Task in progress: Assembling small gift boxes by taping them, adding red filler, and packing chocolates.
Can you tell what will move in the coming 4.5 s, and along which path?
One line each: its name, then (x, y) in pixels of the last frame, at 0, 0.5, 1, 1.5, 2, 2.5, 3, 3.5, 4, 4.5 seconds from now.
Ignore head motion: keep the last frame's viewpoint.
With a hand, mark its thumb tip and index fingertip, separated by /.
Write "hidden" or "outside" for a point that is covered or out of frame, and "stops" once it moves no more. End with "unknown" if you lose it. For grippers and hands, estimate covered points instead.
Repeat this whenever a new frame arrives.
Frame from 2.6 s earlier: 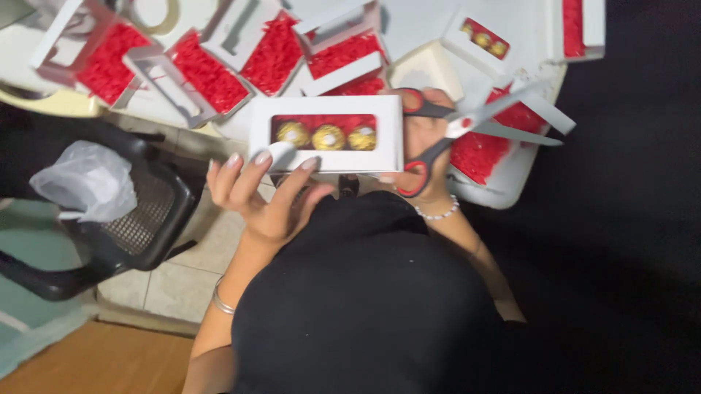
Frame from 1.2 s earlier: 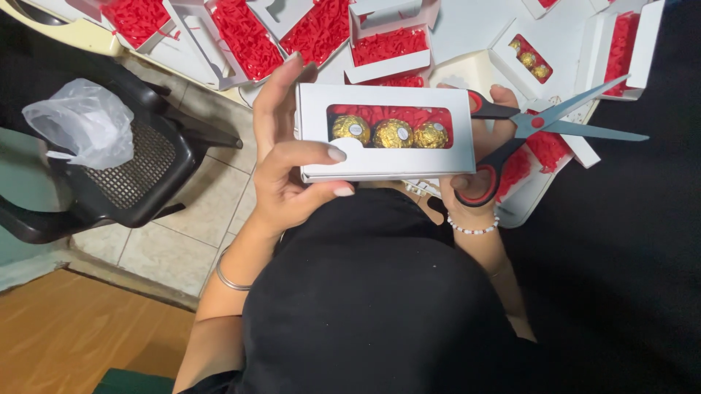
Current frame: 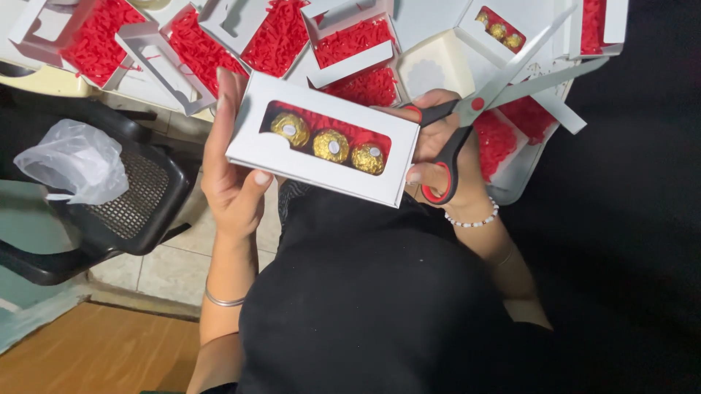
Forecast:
white window box with three gold chocolates: (325, 140) (338, 136) (340, 138) (343, 134) (344, 112) (337, 142) (310, 136) (310, 147) (306, 155) (308, 158)
scissors with red and black handles: (473, 106) (466, 110) (462, 114) (469, 109) (488, 121) (473, 107) (469, 219) (465, 223) (456, 220) (441, 225)
left hand: (261, 177)/(227, 110) (279, 161)/(245, 103) (285, 163)/(262, 110) (287, 161)/(268, 109) (318, 159)/(314, 153) (300, 195)/(254, 80) (271, 185)/(256, 121) (281, 198)/(265, 136) (280, 201)/(268, 141) (278, 200)/(270, 144)
right hand: (409, 171)/(417, 108) (410, 165)/(417, 107) (406, 164)/(419, 109) (418, 160)/(423, 99) (408, 153)/(438, 105) (419, 160)/(433, 106) (485, 295)/(469, 241) (493, 301)/(481, 256) (483, 294)/(474, 254) (467, 290)/(445, 245)

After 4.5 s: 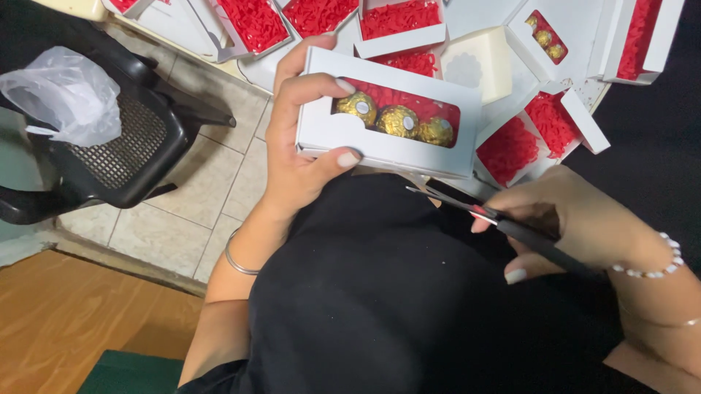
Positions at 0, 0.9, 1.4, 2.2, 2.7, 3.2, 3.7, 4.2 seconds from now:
white window box with three gold chocolates: (389, 113) (386, 129) (384, 126) (391, 119) (391, 123) (369, 107) (376, 96) (368, 90)
scissors with red and black handles: (485, 213) (479, 216) (460, 208) (458, 212) (459, 217) (462, 246) (464, 161) (451, 174)
left hand: (351, 151)/(347, 92) (345, 164)/(339, 108) (346, 160)/(332, 109) (352, 159)/(333, 110) (354, 170)/(331, 119) (348, 153)/(323, 114) (378, 167)/(343, 119) (373, 155)/(337, 117)
right hand: (507, 280)/(483, 235) (503, 283)/(479, 238) (468, 269)/(466, 220) (454, 265)/(457, 204) (457, 274)/(459, 214) (449, 288)/(457, 227) (400, 144)/(434, 127) (403, 135)/(413, 140)

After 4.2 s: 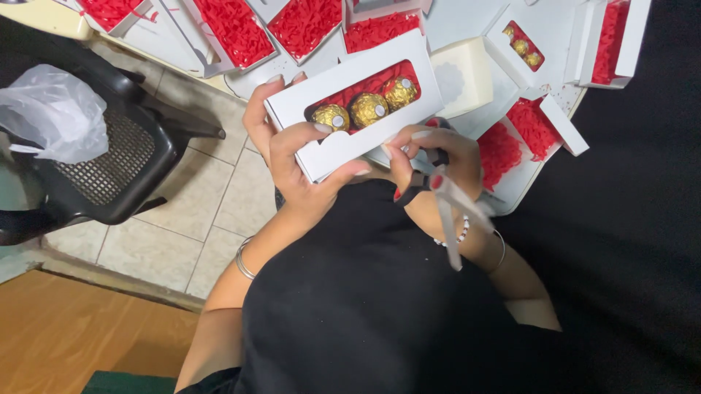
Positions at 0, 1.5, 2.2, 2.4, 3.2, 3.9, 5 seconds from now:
white window box with three gold chocolates: (354, 105) (354, 94) (348, 80) (355, 86) (332, 60) (373, 94) (407, 146)
scissors with red and black handles: (437, 183) (451, 158) (452, 175) (445, 171) (415, 206) (515, 98) (486, 158)
left hand: (361, 167)/(324, 132) (367, 150)/(327, 128) (352, 136)/(311, 110) (354, 139)/(314, 113) (319, 119)/(281, 93) (350, 145)/(311, 62) (390, 176)/(380, 128)
right hand: (390, 146)/(399, 151) (395, 130)/(423, 134) (402, 140)/(435, 136) (378, 153)/(430, 122) (394, 147)/(413, 162) (446, 112)/(469, 109) (442, 164)/(461, 160)

